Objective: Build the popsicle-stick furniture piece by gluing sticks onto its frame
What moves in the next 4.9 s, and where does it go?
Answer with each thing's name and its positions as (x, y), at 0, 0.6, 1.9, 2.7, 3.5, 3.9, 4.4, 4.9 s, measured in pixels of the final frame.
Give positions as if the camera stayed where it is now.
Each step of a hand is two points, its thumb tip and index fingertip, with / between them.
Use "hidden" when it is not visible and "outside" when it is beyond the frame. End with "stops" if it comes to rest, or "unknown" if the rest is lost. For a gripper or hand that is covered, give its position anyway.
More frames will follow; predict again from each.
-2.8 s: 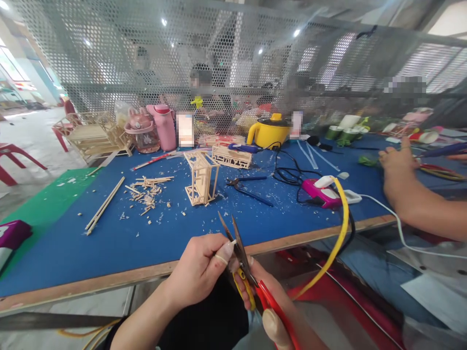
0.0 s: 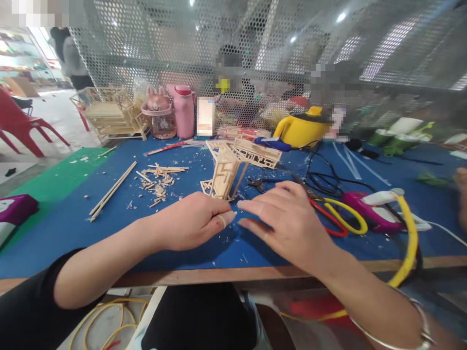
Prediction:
short wooden stick piece: (235, 213) (228, 196) (226, 184) (224, 184) hidden hidden hidden hidden
left hand: (230, 216)/(216, 231) (216, 191)/(208, 203) (227, 186)/(217, 164) (227, 189)/(216, 167) (227, 188)/(215, 166) (220, 188)/(213, 166) stops
right hand: (251, 212)/(246, 204) (235, 197)/(235, 200) (229, 182)/(230, 185) (230, 185)/(227, 187) (252, 164)/(252, 175) (236, 197)/(238, 187) (223, 189)/(224, 182) (222, 187)/(222, 178)

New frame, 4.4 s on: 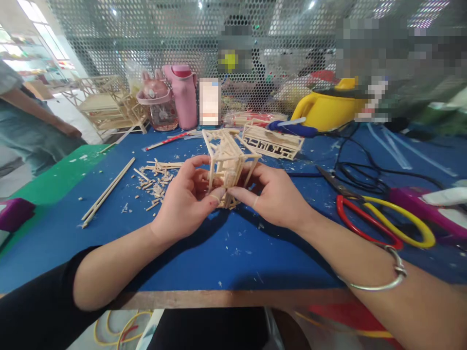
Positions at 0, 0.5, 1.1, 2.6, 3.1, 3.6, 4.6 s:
wooden stick furniture frame: (228, 168) (227, 169) (230, 178) (228, 182) stops
left hand: (226, 193)/(214, 163) (228, 190)/(211, 162) (231, 183)/(210, 158) (225, 181)/(208, 165) (223, 178)/(207, 163) (221, 177)/(202, 160) (223, 177)/(202, 154)

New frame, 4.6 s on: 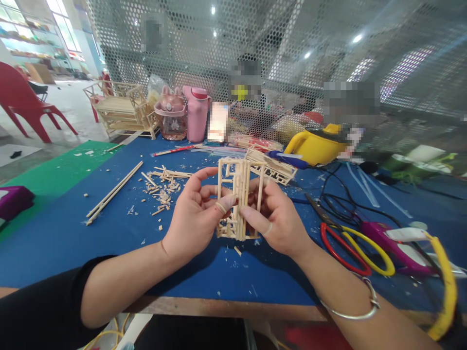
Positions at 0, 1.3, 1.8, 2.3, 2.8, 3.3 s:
blue hot glue gun: (287, 159) (284, 160) (301, 173) (353, 213) (340, 211) (352, 211)
left hand: (237, 196)/(219, 172) (237, 196)/(226, 186) stops
right hand: (239, 207)/(244, 195) (282, 168)/(281, 157) unknown

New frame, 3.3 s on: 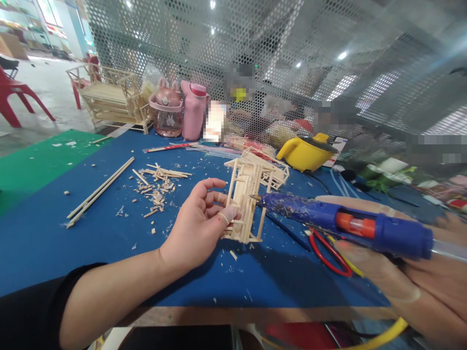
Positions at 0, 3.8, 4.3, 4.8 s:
blue hot glue gun: (349, 222) (313, 269) (306, 153) (279, 163)
right hand: (334, 235)/(312, 202) (339, 278)/(307, 238) (305, 161)/(305, 155) (283, 173)/(283, 154)

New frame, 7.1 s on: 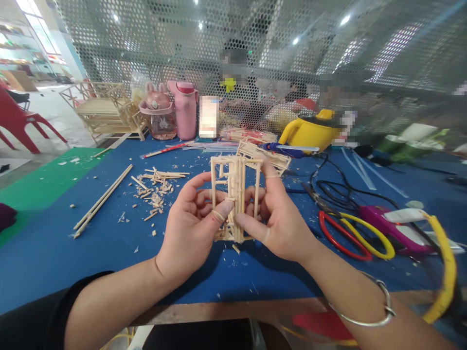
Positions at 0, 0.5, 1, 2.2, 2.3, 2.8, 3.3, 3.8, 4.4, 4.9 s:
left hand: (234, 200)/(215, 176) (234, 204)/(209, 171) (236, 204)/(213, 168) (239, 204)/(211, 173) (239, 208)/(211, 172) (238, 208)/(213, 169) (235, 207)/(211, 171) (236, 203)/(211, 172) (232, 200)/(209, 169) (225, 195)/(209, 168)

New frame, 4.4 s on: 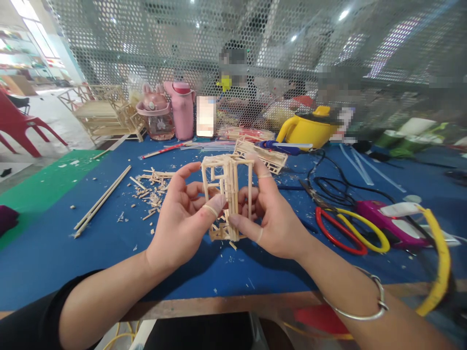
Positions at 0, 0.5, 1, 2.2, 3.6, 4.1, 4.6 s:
wooden stick furniture frame: (227, 197) (227, 197) (228, 197) (230, 197) (236, 194) (237, 194) (233, 194)
blue hot glue gun: (281, 148) (281, 148) (281, 148) (281, 148) (281, 148) (269, 141) hidden
left hand: (225, 197)/(204, 168) (218, 192)/(203, 167) (222, 198)/(203, 166) (238, 212)/(228, 204) (236, 199)/(237, 206) (236, 199)/(238, 211) (229, 196)/(237, 201)
right hand: (227, 215)/(249, 154) (228, 215)/(249, 154) (230, 216)/(250, 153) (249, 188)/(226, 173) (305, 151)/(307, 128) (264, 147)/(267, 145) unknown

